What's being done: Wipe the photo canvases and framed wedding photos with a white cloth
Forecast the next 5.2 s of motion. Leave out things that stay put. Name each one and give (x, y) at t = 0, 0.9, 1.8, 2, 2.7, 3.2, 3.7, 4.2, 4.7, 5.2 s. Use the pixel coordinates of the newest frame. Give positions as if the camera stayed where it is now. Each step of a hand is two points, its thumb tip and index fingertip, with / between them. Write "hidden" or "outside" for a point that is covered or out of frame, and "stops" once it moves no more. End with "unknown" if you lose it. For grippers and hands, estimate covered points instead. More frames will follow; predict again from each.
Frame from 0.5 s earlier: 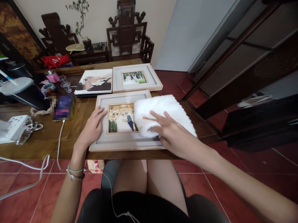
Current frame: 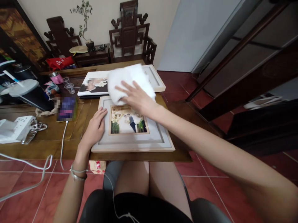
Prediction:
white fluffy cloth: (130, 85) (171, 121) (160, 139) (153, 117) (155, 141) (143, 100) (141, 133) (135, 109) (130, 123) (129, 128)
right hand: (126, 103)/(116, 105) (174, 137)/(156, 143) (159, 160)/(142, 159) (155, 128)/(137, 128) (155, 165)/(137, 161) (140, 115)/(128, 112) (144, 152)/(126, 150) (132, 124)/(120, 122) (127, 138)/(114, 136) (123, 149)/(117, 148)

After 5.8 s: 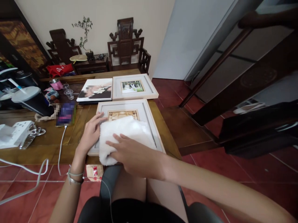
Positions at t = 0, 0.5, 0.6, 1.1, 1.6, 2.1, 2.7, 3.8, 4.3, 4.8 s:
white fluffy cloth: (126, 139) (152, 140) (141, 139) (183, 139) (126, 95) (146, 100) (162, 121) (151, 101) (163, 143) (146, 103)
right hand: (125, 160)/(114, 159) (145, 158)/(135, 162) (133, 157)/(123, 160) (173, 155)/(157, 153) (122, 110)/(115, 110) (140, 109)/(132, 109) (166, 132)/(149, 137) (153, 112)/(140, 112) (169, 164)/(148, 165) (144, 114)/(134, 109)

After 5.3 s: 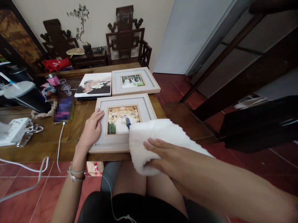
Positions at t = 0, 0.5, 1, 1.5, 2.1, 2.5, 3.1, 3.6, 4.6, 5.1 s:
white fluffy cloth: (163, 146) (140, 97) (153, 132) (139, 100) (139, 123) (135, 100) (132, 119) (130, 116) (124, 113) (121, 109)
left hand: (100, 120)/(107, 114) (100, 120)/(107, 114) (100, 121)/(107, 114) (100, 120)/(107, 114) (100, 121)/(108, 113) (100, 120)/(107, 114) (100, 120)/(107, 114) (100, 121)/(107, 114) (101, 117)/(103, 107) (102, 117)/(102, 106)
right hand: (162, 173)/(146, 167) (140, 109)/(128, 105) (158, 155)/(137, 151) (137, 113)/(126, 109) (140, 139)/(123, 138) (133, 115)/(120, 113) (135, 134)/(119, 135) (130, 134)/(114, 135) (126, 128)/(113, 133) (119, 119)/(108, 121)

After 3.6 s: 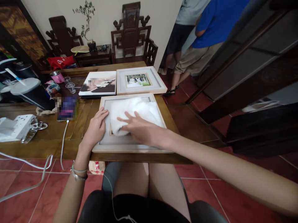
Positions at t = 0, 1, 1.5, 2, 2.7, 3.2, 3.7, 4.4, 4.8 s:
white fluffy cloth: (135, 116) (130, 113) (126, 108) (126, 126) (128, 130) (135, 138) (138, 143) (142, 136) (135, 135)
left hand: (104, 120)/(111, 113) (106, 116)/(107, 106) (106, 116)/(107, 105) (104, 114)/(107, 105) (103, 114)/(106, 107) (104, 118)/(108, 108) (104, 120)/(109, 111) stops
right hand: (135, 134)/(118, 135) (131, 128)/(117, 133) (124, 118)/(113, 120) (120, 141)/(115, 145) (122, 148)/(116, 151) (124, 161)/(118, 158) (122, 161)/(117, 156) (135, 156)/(127, 156) (131, 153)/(118, 155)

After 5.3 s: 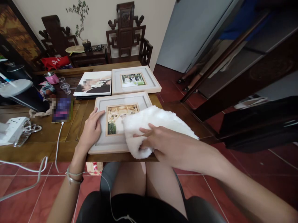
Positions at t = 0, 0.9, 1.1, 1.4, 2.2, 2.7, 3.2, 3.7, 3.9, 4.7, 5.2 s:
white fluffy cloth: (156, 131) (166, 114) (145, 100) (117, 98) (166, 116) (152, 96) (160, 123) (153, 101) (162, 131) (150, 117) (141, 108)
left hand: (99, 120)/(107, 112) (99, 120)/(108, 112) (100, 120)/(105, 111) (100, 120)/(106, 119) (99, 120)/(105, 113) (100, 120)/(106, 113) stops
right hand: (157, 147)/(149, 158) (158, 126)/(147, 128) (135, 113)/(125, 112) (111, 108)/(107, 111) (164, 129)/(153, 135) (148, 110)/(139, 108) (165, 133)/(147, 139) (148, 116)/(137, 115) (168, 143)/(145, 145) (150, 134)/(135, 136) (138, 120)/(125, 117)

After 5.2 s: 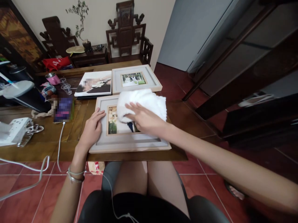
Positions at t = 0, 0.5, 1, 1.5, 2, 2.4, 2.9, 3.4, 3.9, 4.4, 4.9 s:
white fluffy cloth: (142, 107) (137, 135) (128, 111) (129, 129) (124, 104) (133, 126) (122, 113) (122, 120) (122, 128) (153, 137) (128, 134)
left hand: (101, 121)/(108, 115) (100, 121)/(107, 114) (100, 120)/(106, 113) (99, 121)/(103, 109) (100, 120)/(103, 109) (100, 120)/(103, 109) (101, 116)/(104, 108) (104, 119)/(106, 112) (100, 116)/(103, 110) (103, 119)/(107, 113) (100, 121)/(106, 113)
right hand: (139, 119)/(125, 116) (138, 156)/(121, 163) (125, 124)/(116, 124) (132, 144)/(117, 151) (115, 116)/(110, 115) (130, 146)/(118, 148) (114, 130)/(108, 128) unknown

